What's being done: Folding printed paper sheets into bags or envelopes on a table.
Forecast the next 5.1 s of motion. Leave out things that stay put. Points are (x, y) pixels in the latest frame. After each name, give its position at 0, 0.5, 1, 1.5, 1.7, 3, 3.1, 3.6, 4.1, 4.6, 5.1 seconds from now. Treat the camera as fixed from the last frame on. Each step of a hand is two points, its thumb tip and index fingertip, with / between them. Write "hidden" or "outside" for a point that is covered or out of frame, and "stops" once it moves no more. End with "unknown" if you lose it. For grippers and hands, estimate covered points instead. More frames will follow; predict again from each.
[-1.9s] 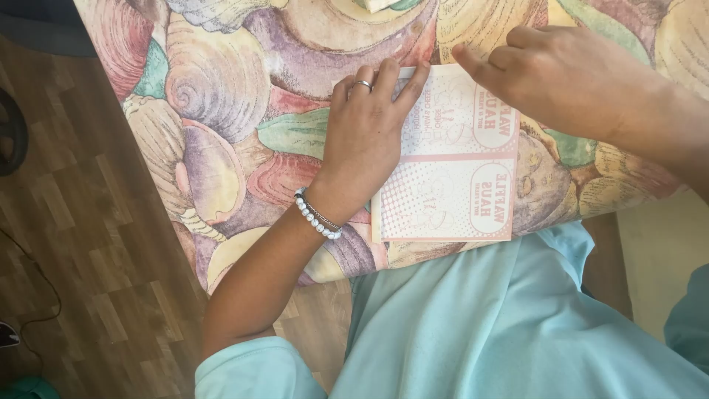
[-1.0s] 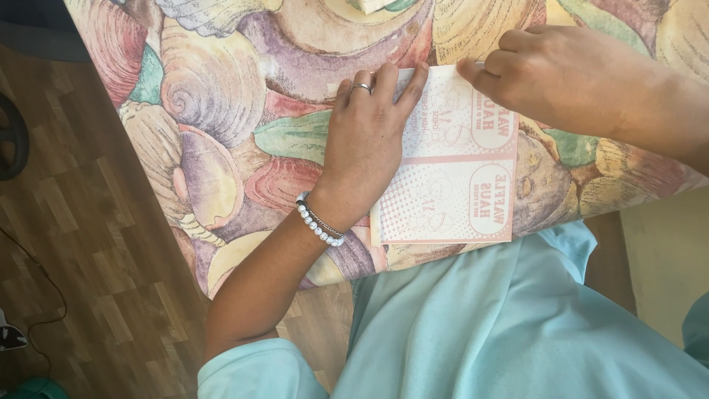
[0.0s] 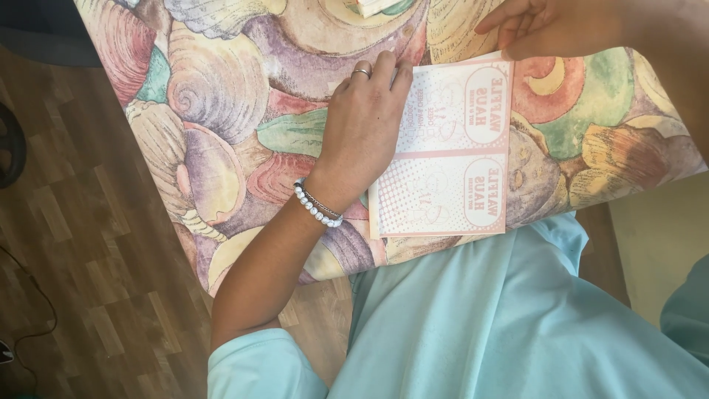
orange and white Waffle Haus paper sheet: (440, 150) (438, 152) (439, 152) (439, 151) (440, 150) (440, 149) (438, 150) (441, 151) (489, 131) (524, 68) (531, 56)
left hand: (373, 98)/(407, 51) (378, 100)/(417, 64) (383, 100)/(426, 63) (387, 100)/(425, 64) (386, 98)/(425, 63) (435, 68)/(449, 70) (432, 70)/(451, 63) (450, 88)/(452, 64) (515, 61)/(512, 38) (423, 69)/(430, 55) (425, 86)/(435, 55)
right hand: (508, 55)/(479, 42) (509, 69)/(473, 66) (513, 58)/(452, 65) (512, 67)/(511, 77) (519, 68)/(510, 77) (516, 45)/(497, 47) (528, 45)/(496, 51) (531, 68)/(520, 62) (515, 106)/(539, 23) (569, 36)/outside (560, 42)/outside

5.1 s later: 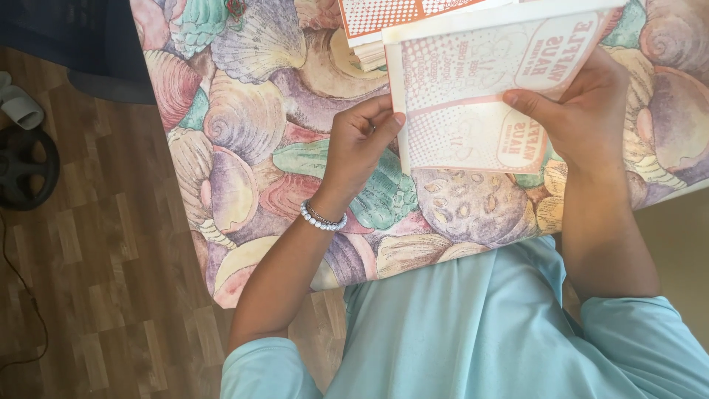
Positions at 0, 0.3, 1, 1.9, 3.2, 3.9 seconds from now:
orange and white Waffle Haus paper sheet: (482, 99) (482, 108) (463, 120) (438, 110) (416, 69) (398, 68)
left hand: (404, 117)/(412, 96) (403, 117)/(415, 102) (361, 82)/(391, 81) (414, 64)/(454, 45) (387, 35)/(389, 24) (359, 19)/(361, 17)
right hand: (505, 91)/(528, 58) (514, 108)/(528, 72) (518, 89)/(522, 97) (431, 112)/(433, 14) (446, 61)/(471, 18) (442, 87)/outside

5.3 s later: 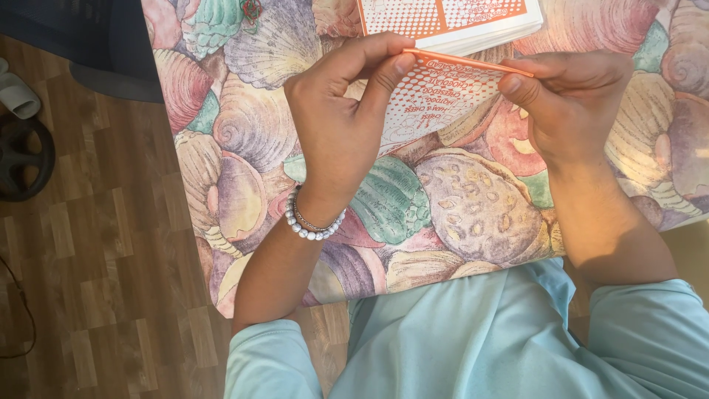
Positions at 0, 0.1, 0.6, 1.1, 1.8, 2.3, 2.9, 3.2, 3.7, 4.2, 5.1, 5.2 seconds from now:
orange and white Waffle Haus paper sheet: (441, 95) (442, 96) (497, 128) (461, 93) (468, 132) (471, 134) (473, 134) (472, 133) (468, 132) (467, 134) (470, 134) (477, 133)
left hand: (407, 52)/(406, 42) (408, 54)/(409, 54) (448, 81)/(449, 74) (422, 91)/(422, 87) (429, 164)/(446, 139) (432, 166)/(448, 125) (433, 166)/(451, 124) (445, 171)/(450, 125) (439, 169)/(448, 123) (435, 166)/(447, 124) stops
right hand: (502, 77)/(520, 59) (505, 76)/(523, 59) (520, 53)/(530, 40) (442, 116)/(458, 131) (459, 175)/(456, 176) (498, 166)/(482, 166) (517, 164)/(498, 165) (518, 164)/(502, 164) (470, 131)/(453, 101) (540, 126)/(554, 116) (513, 119)/(508, 114) (546, 113)/(536, 106)

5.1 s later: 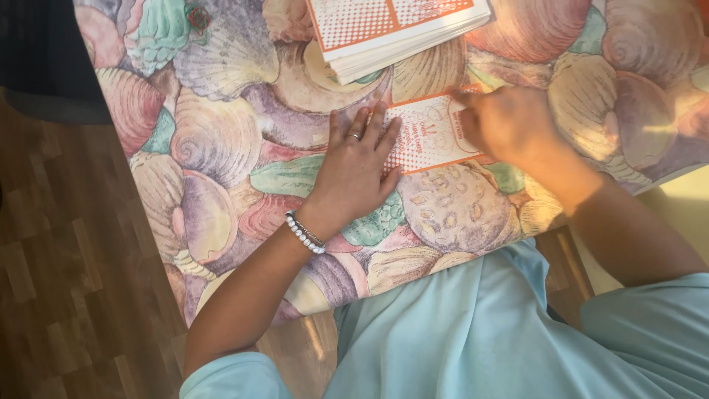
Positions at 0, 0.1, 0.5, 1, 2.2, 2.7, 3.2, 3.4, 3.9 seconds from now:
orange and white Waffle Haus paper sheet: (427, 133) (433, 131) (465, 142) (528, 40) outside outside stops
thin bunch of Waffle Haus paper sheets: (393, 13) (393, 13) (393, 13) (393, 13) (393, 13) (393, 13) outside stops
left hand: (397, 171)/(397, 123) (401, 169)/(402, 120) (423, 124)/(412, 118) (441, 72)/(452, 80) (369, 61)/(374, 46) (363, 44)/(368, 52) (358, 44)/(329, 17) (344, 69)/(339, 47) (344, 33)/(345, 42)
right hand: (467, 114)/(462, 110) (497, 105)/(488, 100) (517, 106)/(515, 85) (519, 163)/(520, 134) outside (415, 49)/(414, 4) outside (389, 7)/(371, 7) (368, 40)/(367, 42)

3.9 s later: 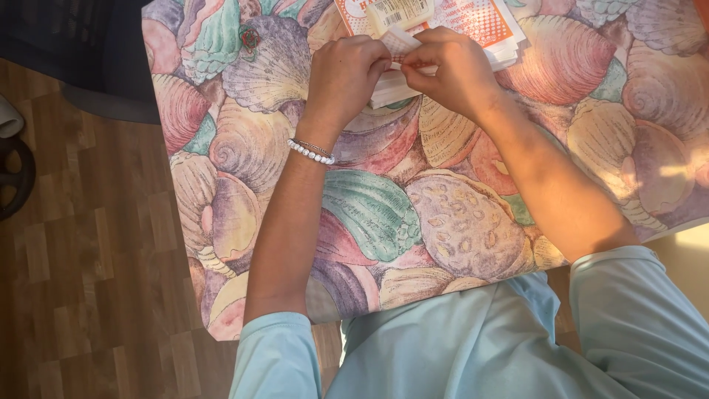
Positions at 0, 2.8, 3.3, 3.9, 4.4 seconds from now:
thin bunch of Waffle Haus paper sheets: (423, 24) outside (419, 90) (420, 89) (426, 96)
left hand: (386, 59)/(384, 68) outside (338, 83)/(342, 81) (353, 115)/(357, 118) (349, 117)/(358, 123)

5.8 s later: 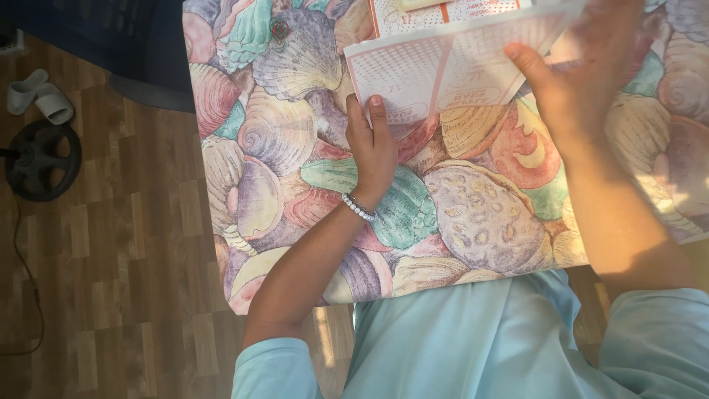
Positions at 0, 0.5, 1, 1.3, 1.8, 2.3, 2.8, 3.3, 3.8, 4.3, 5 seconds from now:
thin bunch of Waffle Haus paper sheets: (443, 72) (444, 100) (471, 184) (468, 185) (467, 184) (463, 184) (465, 187) (464, 184) (464, 183) (446, 90) (441, 95)
left hand: (374, 100)/(378, 110) (372, 103)/(375, 119) (389, 144)/(378, 114) (407, 140)/(410, 128) (393, 145)/(394, 146) (385, 144)/(387, 152) (383, 153)/(394, 145) (382, 148)/(390, 143) (402, 151)/(400, 133) (384, 107)/(381, 89) (373, 108)/(378, 108)
right hand: (506, 45)/outside (426, 48)/(441, 45) (440, 133)/(442, 136) (436, 134)/(435, 133) (438, 133)/(433, 130) (467, 136)/(448, 136) (467, 141)/(438, 137) (469, 136)/(439, 138) (466, 133)/(440, 132) (496, 88)/(562, 32) (487, 95)/(506, 67)

